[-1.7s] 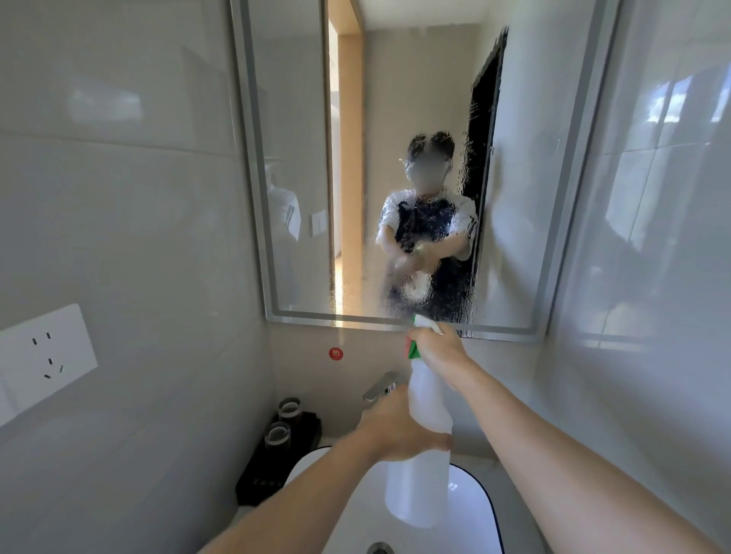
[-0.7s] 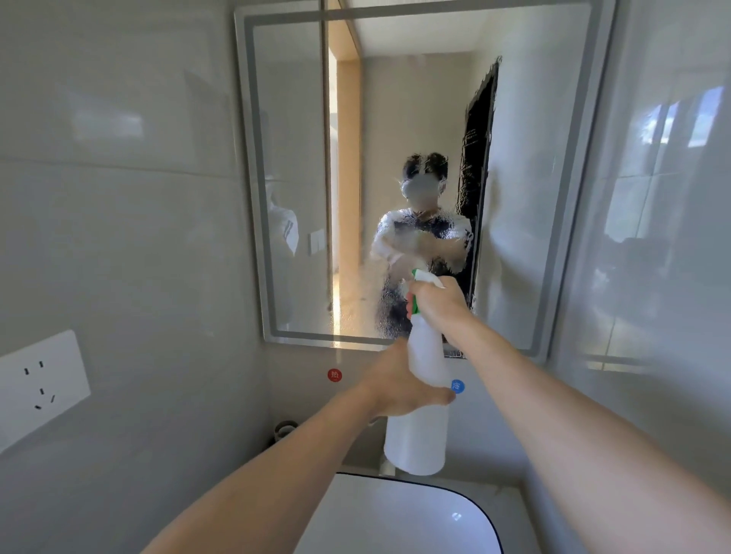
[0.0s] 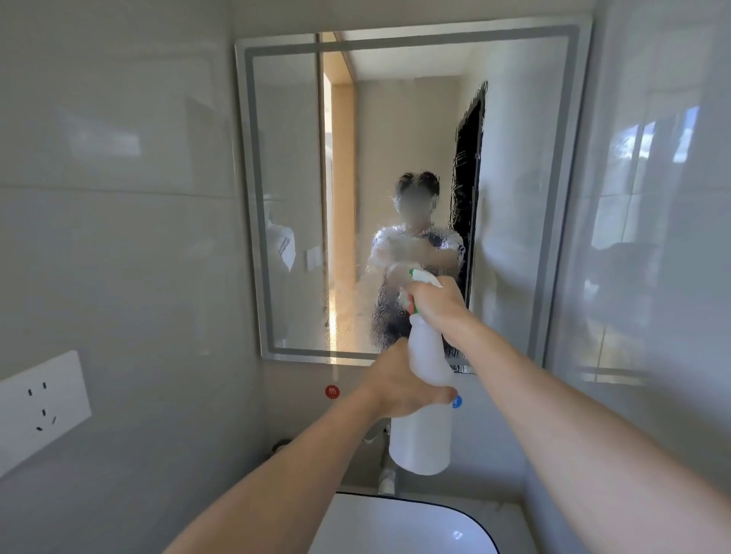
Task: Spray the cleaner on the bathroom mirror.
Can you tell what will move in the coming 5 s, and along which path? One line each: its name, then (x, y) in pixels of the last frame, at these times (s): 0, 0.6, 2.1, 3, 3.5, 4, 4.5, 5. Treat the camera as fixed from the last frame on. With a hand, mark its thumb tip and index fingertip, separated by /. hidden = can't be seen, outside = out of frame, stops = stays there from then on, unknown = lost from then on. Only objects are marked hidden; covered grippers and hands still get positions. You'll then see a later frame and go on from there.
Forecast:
white spray bottle with green trigger: (425, 377) (416, 349) (418, 298) (416, 251) (421, 228) (416, 204) (419, 190) (356, 186)
left hand: (459, 398)/(432, 359) (452, 367)/(427, 332) (453, 315)/(429, 282) (450, 265)/(438, 229) (453, 238)/(449, 203) (449, 214)/(441, 179) (443, 206)/(445, 169) (391, 199)/(380, 164)
right hand: (414, 296)/(409, 301) (409, 260)/(403, 270) (418, 208)/(412, 224) (416, 161)/(410, 162) (418, 131)/(407, 126) (418, 96)/(409, 102) (418, 78)/(408, 91) (355, 75)/(351, 77)

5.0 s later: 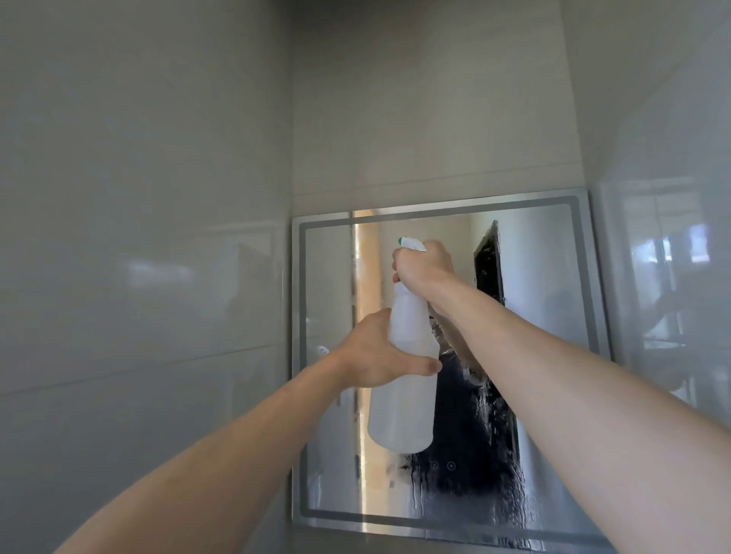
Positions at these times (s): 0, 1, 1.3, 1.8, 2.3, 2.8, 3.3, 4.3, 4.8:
white spray bottle with green trigger: (407, 352) (394, 405) (394, 448) (381, 487) (387, 498) (400, 552) outside outside outside
left hand: (445, 371)/(427, 331) (421, 415)/(402, 381) (418, 459)/(407, 432) (407, 499)/(401, 466) (411, 505)/(401, 479) outside/(413, 524) outside outside outside
right hand: (401, 260)/(396, 258) (383, 315)/(383, 316) (383, 348)/(388, 343) (374, 384)/(384, 374) (369, 396)/(378, 393) (389, 442)/(388, 446) (393, 482)/(393, 491) outside outside

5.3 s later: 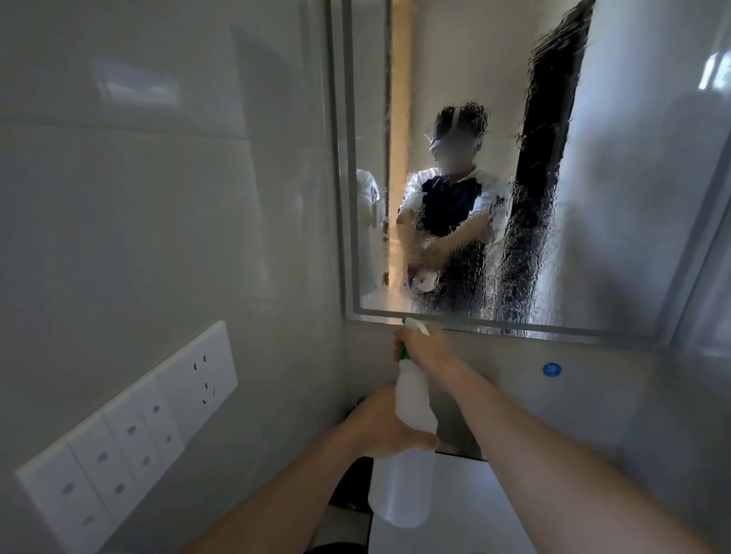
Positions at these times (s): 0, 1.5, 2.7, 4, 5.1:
white spray bottle with green trigger: (408, 430) (416, 372) (428, 317) (429, 235) (428, 178)
left hand: (443, 444)/(425, 406) (449, 391)/(433, 355) (466, 335)/(441, 303) (471, 251)/(445, 214) (470, 194)/(446, 154)
right hand: (393, 330)/(394, 346) (405, 275)/(409, 281) (419, 221)/(418, 218) (422, 126)/(419, 139) (428, 55)/(422, 83)

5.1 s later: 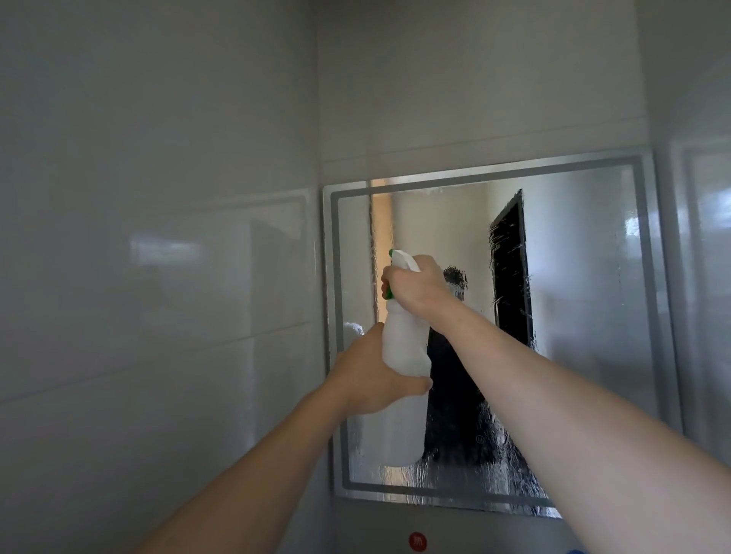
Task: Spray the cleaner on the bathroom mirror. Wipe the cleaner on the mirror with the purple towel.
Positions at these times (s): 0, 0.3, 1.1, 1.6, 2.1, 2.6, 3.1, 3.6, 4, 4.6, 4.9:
white spray bottle with green trigger: (400, 366) (400, 365) (401, 310) (505, 378) outside outside outside outside outside stops
left hand: (434, 385)/(412, 345) (433, 381)/(412, 347) (438, 325)/(408, 292) (542, 392)/(518, 358) outside outside outside outside outside outside outside
right hand: (391, 275)/(390, 289) (392, 273)/(389, 279) (395, 223)/(391, 223) (479, 287)/(477, 294) outside outside outside outside outside outside outside

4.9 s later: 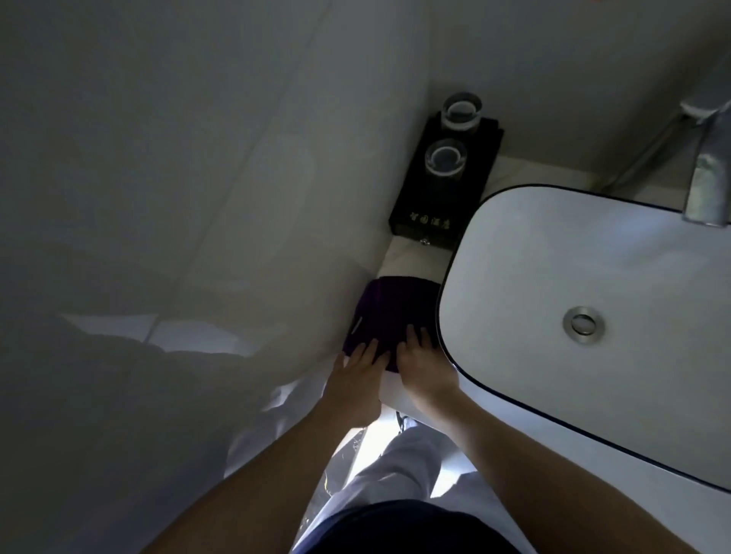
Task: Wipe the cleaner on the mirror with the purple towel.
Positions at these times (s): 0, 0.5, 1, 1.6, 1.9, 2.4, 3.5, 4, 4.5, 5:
purple towel: (393, 318) (403, 340) (554, 390) outside outside outside hidden outside outside hidden
left hand: (370, 394)/(384, 350) (368, 336)/(386, 337) (614, 212)/(668, 218) unknown
right hand: (420, 397)/(418, 381) (402, 361)/(403, 352) (671, 259)/(639, 252) unknown

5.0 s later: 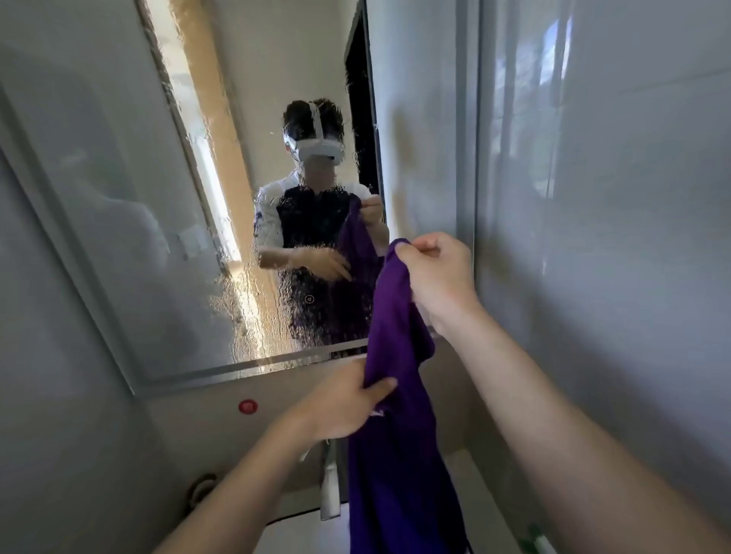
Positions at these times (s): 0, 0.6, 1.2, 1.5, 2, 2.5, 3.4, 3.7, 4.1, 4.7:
purple towel: (400, 423) (392, 391) (385, 307) (342, 309) (365, 258) (369, 202) (430, 115) (440, 108) (416, 94) (435, 56)
left hand: (396, 379)/(394, 391) (345, 221)/(369, 234) (327, 142)/(338, 146) (234, 176)/(244, 177) (223, 186)/(239, 186) (275, 134)/(290, 142) (340, 55)/outside (339, 57)/outside (337, 64)/outside (338, 62)/outside
right hand: (400, 242)/(402, 245) (413, 329)/(417, 308) (374, 341)/(381, 333) (447, 305)/(440, 297) (462, 182)/(449, 152) (410, 120)/(438, 91) (398, 16)/outside outside outside outside

